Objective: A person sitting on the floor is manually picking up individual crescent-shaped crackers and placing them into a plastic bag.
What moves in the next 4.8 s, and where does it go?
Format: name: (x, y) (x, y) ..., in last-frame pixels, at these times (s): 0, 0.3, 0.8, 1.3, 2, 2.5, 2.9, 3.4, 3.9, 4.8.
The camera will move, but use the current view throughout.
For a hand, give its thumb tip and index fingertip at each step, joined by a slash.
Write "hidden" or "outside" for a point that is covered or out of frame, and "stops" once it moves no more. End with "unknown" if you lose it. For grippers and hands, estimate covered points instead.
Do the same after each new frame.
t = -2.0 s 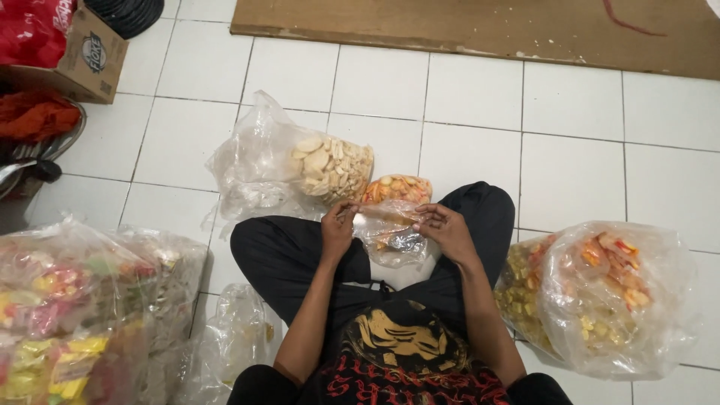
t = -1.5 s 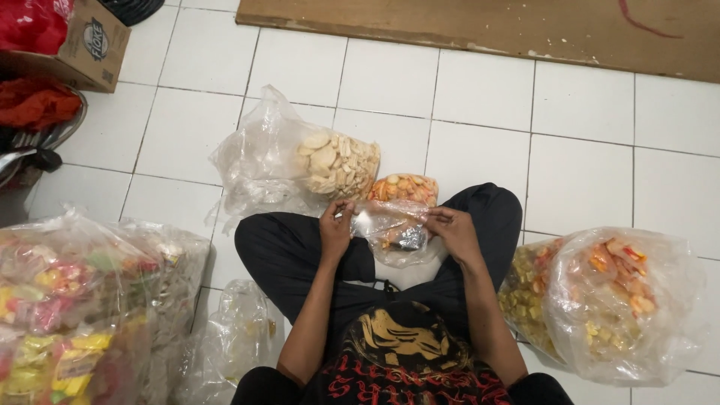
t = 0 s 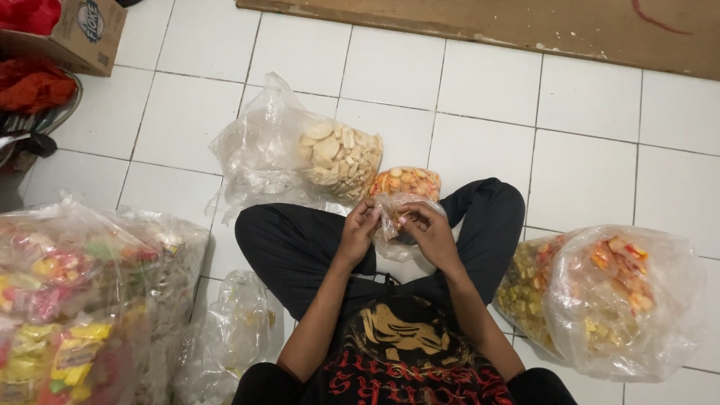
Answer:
small clear plastic bag: (388, 214) (391, 217) (390, 216) (392, 213) (400, 218) (372, 219) (366, 217) (368, 216) (365, 216) (340, 210)
left hand: (377, 209)/(380, 209) (383, 210)/(389, 213) (389, 216)/(387, 214) (387, 215)/(389, 214) (414, 236)/(406, 236) (367, 196)/(355, 205) (358, 199)/(351, 203) (363, 198)/(346, 194) (355, 200)/(352, 200) (324, 197)/(330, 196)
right hand: (400, 219)/(398, 209) (394, 224)/(397, 209) (392, 219)/(394, 210) (398, 220)/(399, 215) (397, 219)/(398, 206) (383, 233)/(378, 223) (384, 230)/(391, 229) (378, 231)/(392, 236) (380, 235)/(378, 214) (394, 228)/(390, 224)

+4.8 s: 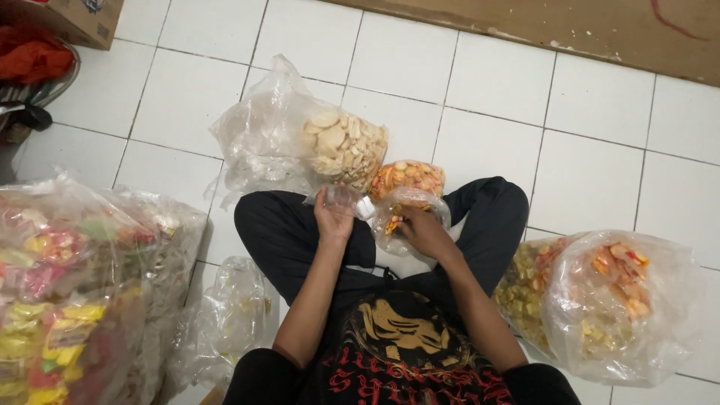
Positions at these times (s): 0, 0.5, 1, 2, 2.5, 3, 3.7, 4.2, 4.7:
handful of orange crackers: hidden hidden hidden (403, 222) (401, 219) (385, 218) (378, 213) (354, 204) (346, 203)
left hand: (326, 186)/(333, 186) (327, 184)/(335, 182) (333, 187)/(338, 186) (335, 188)/(339, 189) (340, 189)/(346, 190) (338, 191)/(349, 187) (342, 188)/(355, 185) (342, 192)/(354, 190) (339, 194)/(349, 192)
right hand: (397, 222)/(393, 217) (402, 209)/(404, 218) (390, 225)/(393, 209) (403, 216)/(401, 208) (394, 222)/(394, 205) (379, 220)/(377, 208) (373, 222)/(374, 200) (373, 220)/(364, 205) (400, 231)/(395, 219)

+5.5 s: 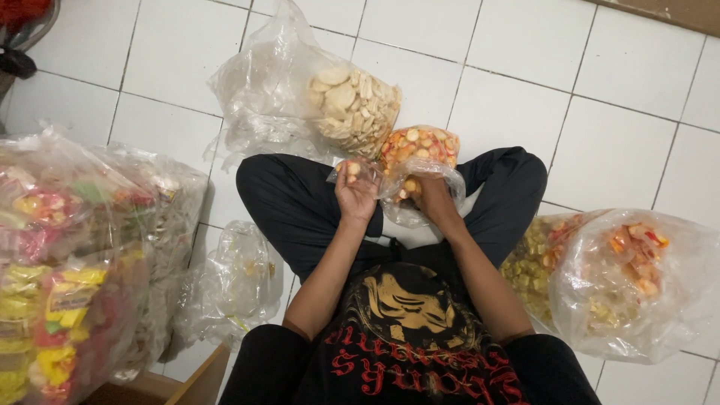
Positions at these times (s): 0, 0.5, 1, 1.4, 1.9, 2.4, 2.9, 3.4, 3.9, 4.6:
handful of orange crackers: (409, 187) (426, 193) (394, 188) (391, 183) (371, 181) (351, 178) (346, 176) (350, 179) (360, 181) hidden
handful of orange crackers: hidden hidden hidden hidden hidden hidden hidden (411, 186) (422, 190) (384, 190)
left hand: (346, 162)/(357, 159) (352, 162)/(362, 160) (356, 165)/(371, 161) (358, 164)/(364, 163) (356, 165)/(366, 162) (343, 163)/(346, 157) (334, 163)/(341, 153) (337, 165)/(344, 156) (349, 166)/(356, 159) (358, 165)/(369, 159)
right hand: (404, 187)/(400, 174) (419, 199)/(424, 176) (383, 199)/(385, 173) (385, 196)/(382, 169) (390, 191)/(375, 172) (412, 198)/(409, 191) (395, 200)/(404, 192) (400, 187)/(402, 181) (416, 189)/(418, 181) (379, 199)/(375, 181)

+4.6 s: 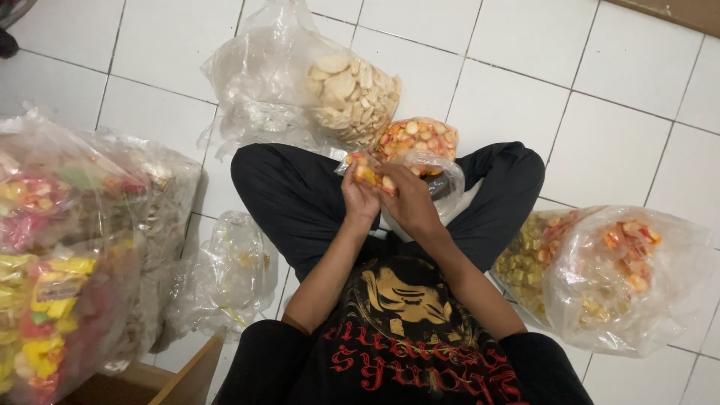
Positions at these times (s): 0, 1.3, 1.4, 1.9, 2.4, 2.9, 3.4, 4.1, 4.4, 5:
small clear plastic bag: (362, 171) (364, 170) (365, 170) (366, 165) (371, 154) (359, 169) (352, 169) (350, 170) (356, 170) (361, 171)
handful of orange crackers: hidden hidden hidden hidden hidden hidden hidden hidden (414, 187) (392, 187)
left hand: (357, 157)/(367, 151) (357, 155)/(365, 151) (356, 155)/(364, 151) (365, 159)/(370, 154) (382, 168)/(369, 162) (340, 155)/(359, 140) (334, 157)/(336, 146) (333, 158)/(336, 148) (340, 157)/(343, 148) (352, 157)/(361, 153)
right hand: (378, 191)/(375, 173) (380, 182)/(373, 162) (381, 179)/(377, 159) (383, 169)/(382, 157) (384, 177)/(388, 168) (381, 195)/(374, 189) (409, 190)/(404, 177) (401, 186)/(400, 182) (411, 184)/(414, 175) (396, 185)/(392, 166)

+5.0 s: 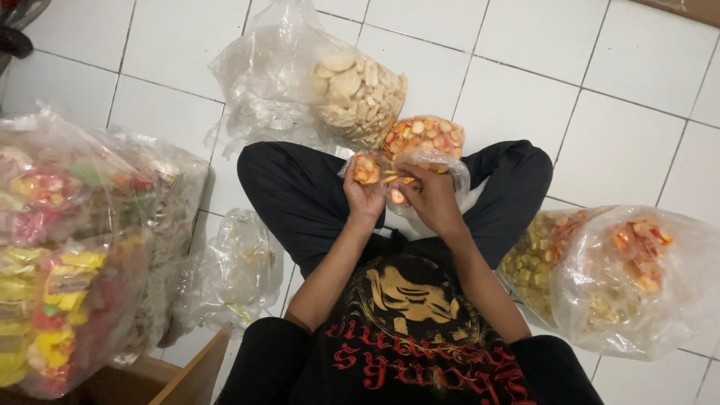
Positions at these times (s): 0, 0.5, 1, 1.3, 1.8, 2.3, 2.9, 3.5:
small clear plastic bag: (366, 170) (371, 172) (372, 176) (377, 175) (381, 171) (392, 181) (440, 180) (573, 236)
handful of orange crackers: (396, 187) (390, 177) (379, 183) hidden hidden hidden hidden hidden
left hand: (357, 156)/(366, 152) (360, 156)/(374, 153) (363, 157)/(374, 154) (367, 159)/(378, 156) (381, 167)/(378, 151) (403, 204)/(392, 155) (455, 199)/(456, 165) (577, 255)/(596, 234)
right hand: (400, 185)/(397, 165) (390, 178)/(394, 172) (391, 189)/(382, 177) (401, 188)/(397, 187) (398, 186)/(392, 171) (404, 177)/(396, 171) (460, 174)/(449, 166) (600, 239)/(593, 224)

